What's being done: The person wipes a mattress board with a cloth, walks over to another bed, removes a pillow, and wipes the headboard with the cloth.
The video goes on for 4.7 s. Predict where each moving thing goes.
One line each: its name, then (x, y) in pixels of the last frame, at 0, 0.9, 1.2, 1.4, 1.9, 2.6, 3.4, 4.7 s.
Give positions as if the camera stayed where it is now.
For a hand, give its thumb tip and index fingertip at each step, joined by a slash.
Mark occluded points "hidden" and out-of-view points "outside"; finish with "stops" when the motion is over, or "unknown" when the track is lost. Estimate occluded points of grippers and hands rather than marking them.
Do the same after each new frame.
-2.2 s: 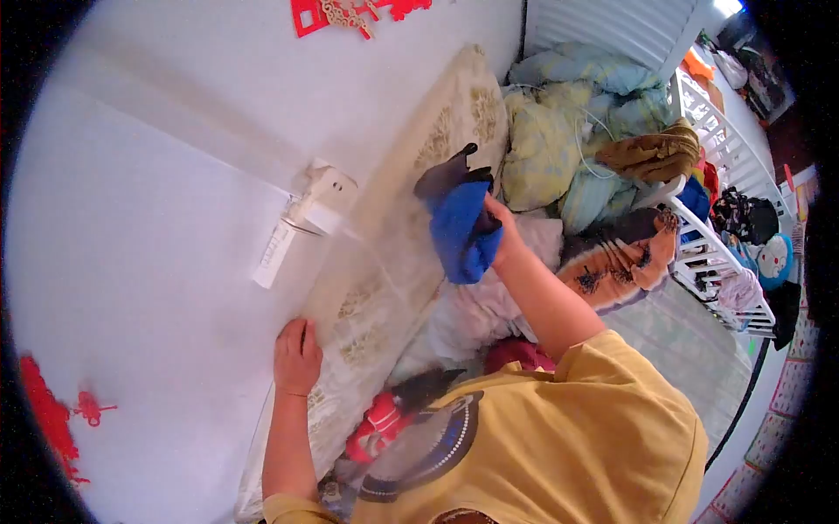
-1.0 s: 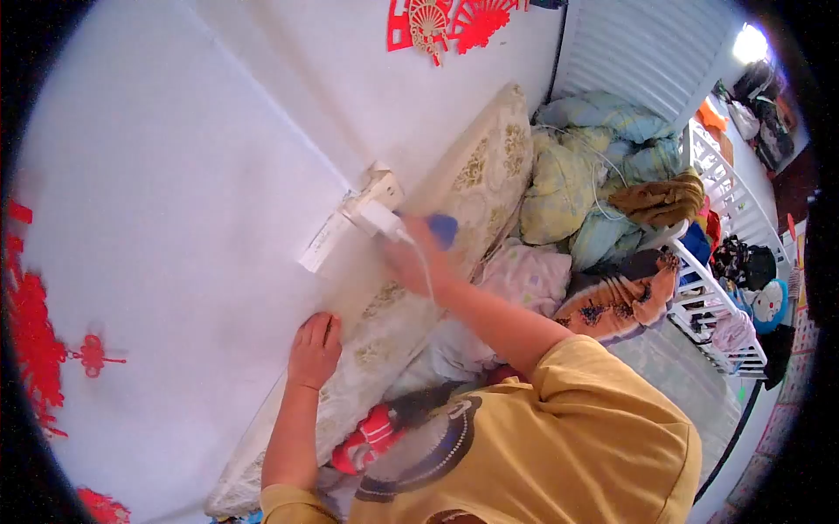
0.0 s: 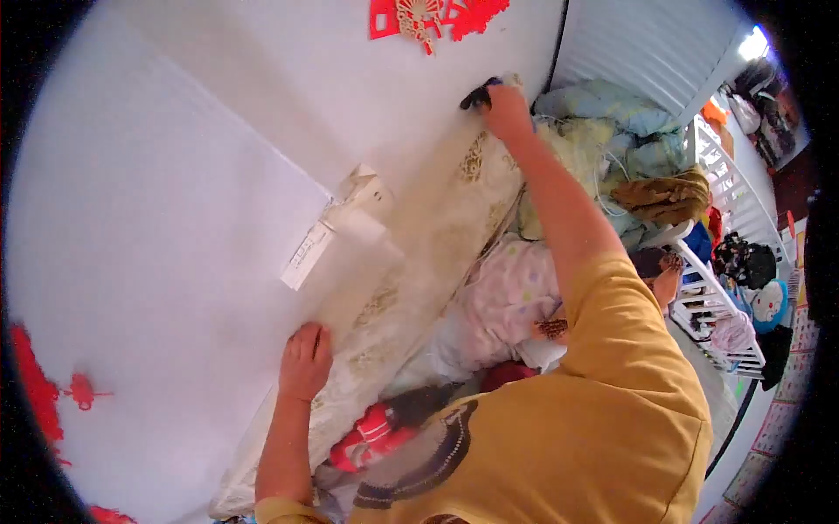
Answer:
blue and black cleaning cloth: (482, 94) (470, 114) (501, 80) (494, 91) (410, 249) (371, 272) (356, 307) (313, 351)
right hand: (483, 104)/(490, 95) (483, 123)/(474, 105) (506, 87)/(504, 73) (492, 98)/(493, 86) (378, 267)/(368, 250) (372, 277)/(350, 268) (356, 335)/(338, 334) (340, 320)/(328, 317)

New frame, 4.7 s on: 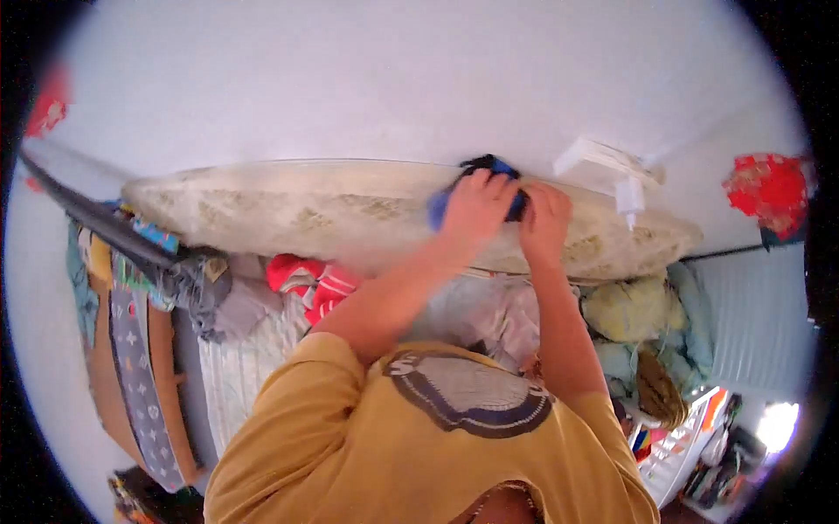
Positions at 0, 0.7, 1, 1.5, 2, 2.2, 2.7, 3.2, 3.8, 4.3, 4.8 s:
blue and black cleaning cloth: (480, 187) (286, 185) (333, 175) (319, 183) (256, 182) (322, 174) (264, 184) (205, 185) (180, 188) (323, 175) (230, 189)
left hand: (503, 201)/(513, 181) (283, 188)/(289, 161) (346, 195)/(359, 166) (316, 185)/(323, 164) (258, 187)/(258, 165) (336, 193)/(341, 164) (256, 181)/(256, 164) (193, 181)/(190, 174) (171, 186)/(169, 182) (334, 184)/(334, 166) (215, 184)/(211, 178)
right hand: (531, 200)/(530, 188) (530, 188)/(527, 181) (529, 188)/(527, 182) (529, 191)/(525, 184) (528, 189)/(526, 183) (529, 190)/(526, 182) (495, 192)/(490, 181) (364, 194)/(353, 185) (374, 190)/(360, 185) (370, 192)/(357, 184) (393, 189)/(379, 179)

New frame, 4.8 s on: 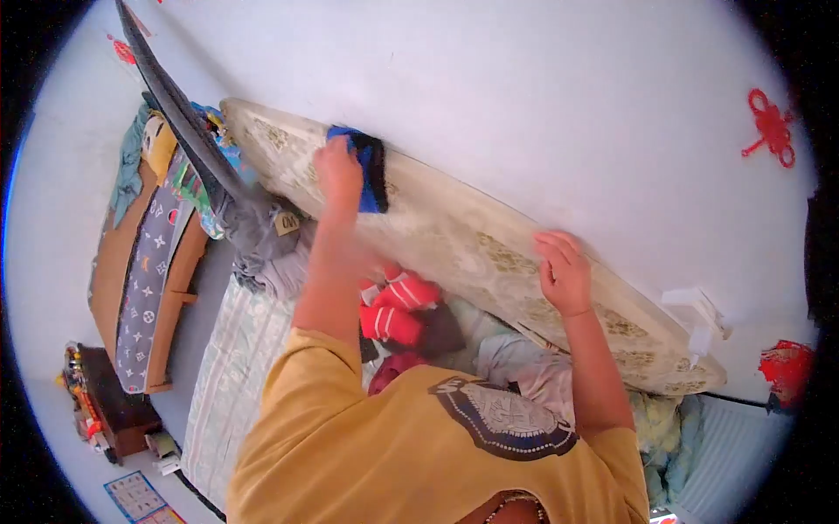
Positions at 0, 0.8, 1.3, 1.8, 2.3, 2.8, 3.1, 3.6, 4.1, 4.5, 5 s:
blue and black cleaning cloth: (364, 168) (495, 221) (458, 199) (434, 209) (504, 289) (526, 320) (523, 340) (571, 347) (635, 308) (589, 282) (629, 307)
left hand: (351, 154)/(347, 145) (485, 239)/(502, 215) (465, 224)/(467, 194) (446, 198)/(433, 176) (474, 242)/(518, 246) (520, 273)/(519, 249) (517, 282)/(519, 257) (560, 352)/(567, 335) (540, 244)/(547, 236) (537, 246)/(545, 240) (541, 252)/(543, 240)
right hand: (545, 260)/(539, 246) (554, 261)/(550, 251) (554, 259)/(548, 252) (559, 258)/(553, 254) (559, 264)/(558, 246) (523, 334)/(552, 297) (529, 362)/(544, 334) (558, 359)/(588, 326) (624, 324)/(646, 304) (590, 306)/(598, 277) (626, 326)/(637, 301)

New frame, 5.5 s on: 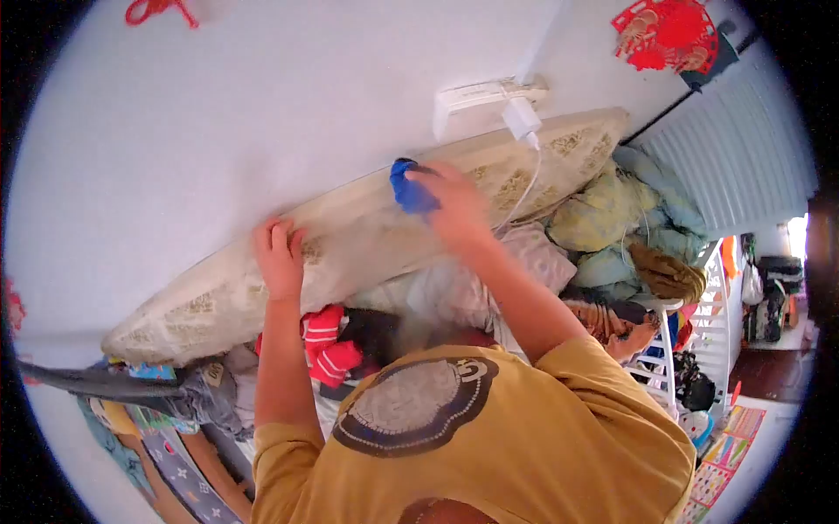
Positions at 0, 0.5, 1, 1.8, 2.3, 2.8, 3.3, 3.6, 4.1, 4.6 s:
blue and black cleaning cloth: (412, 187) (473, 169) (570, 163) (525, 209) (563, 173) (581, 143) (527, 208) (539, 191) (586, 144) (573, 141)
left hand: (298, 231)/(288, 223) (412, 181)/(418, 168) (419, 180)/(428, 167) (419, 177)/(427, 165) (419, 174)/(414, 168) (409, 176)/(409, 171) (417, 175)/(412, 169) (423, 173)/(417, 169) (427, 173)/(424, 169) (414, 178)/(421, 169)
right hand: (432, 206)/(410, 176) (490, 186)/(476, 160) (577, 173)/(588, 146) (536, 211)/(544, 206) (560, 177)/(581, 167) (567, 163)/(592, 143) (541, 205)/(542, 208) (534, 201)/(554, 183) (589, 147)/(602, 140) (573, 149)/(590, 135)

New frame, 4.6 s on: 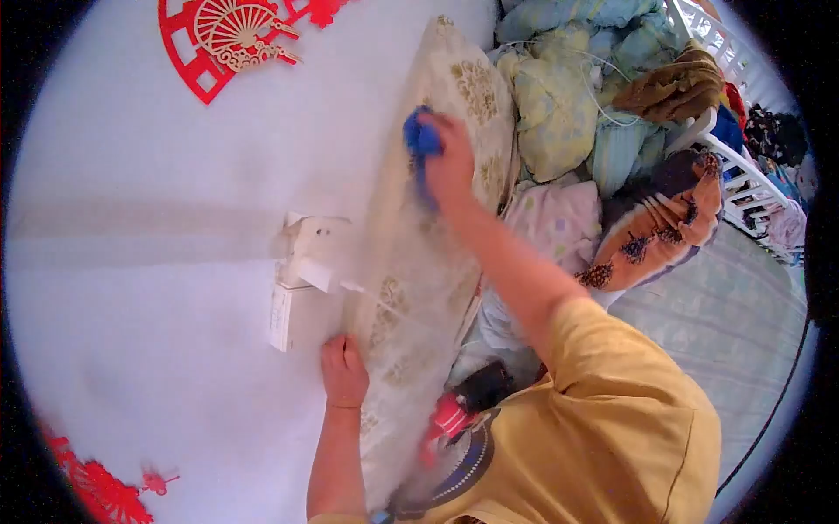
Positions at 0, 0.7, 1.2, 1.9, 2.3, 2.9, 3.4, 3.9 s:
blue and black cleaning cloth: (421, 147) (406, 255) (451, 119) (471, 117) (424, 260) (388, 218) (431, 82) (445, 108)
right hand: (433, 149)/(424, 117) (408, 262)/(396, 243) (460, 121)/(463, 97) (479, 113)/(487, 95) (439, 263)/(424, 244) (403, 225)/(377, 205) (438, 80)/(417, 55) (461, 117)/(448, 84)

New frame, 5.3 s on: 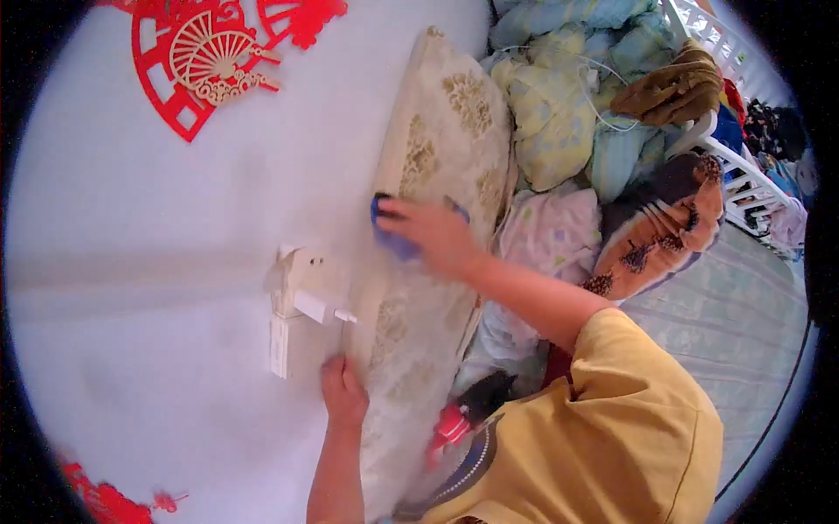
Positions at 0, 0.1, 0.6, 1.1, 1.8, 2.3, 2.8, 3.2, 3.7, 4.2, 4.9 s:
blue and black cleaning cloth: (396, 227) (394, 174) (373, 282) (409, 180) (455, 213) (430, 252) (472, 259) (478, 269) (374, 234) (385, 233) (375, 327)
left hand: (350, 366)/(347, 361) (349, 364)/(347, 359) (352, 371)/(350, 360) (355, 372)/(351, 360) (347, 408)/(342, 393) (345, 405)/(340, 391) (344, 407)/(339, 391) (345, 407)/(339, 392) (345, 412)/(337, 394) (348, 411)/(340, 393) (358, 440)/(340, 426)
right hand: (419, 244)/(387, 223) (421, 187)/(388, 163) (392, 300)/(366, 284) (428, 189)/(389, 158) (465, 224)/(443, 189) (446, 256)/(425, 226) (470, 245)/(471, 241) (476, 240)/(465, 252) (395, 242)/(365, 227) (398, 236)/(363, 220) (391, 322)/(335, 309)

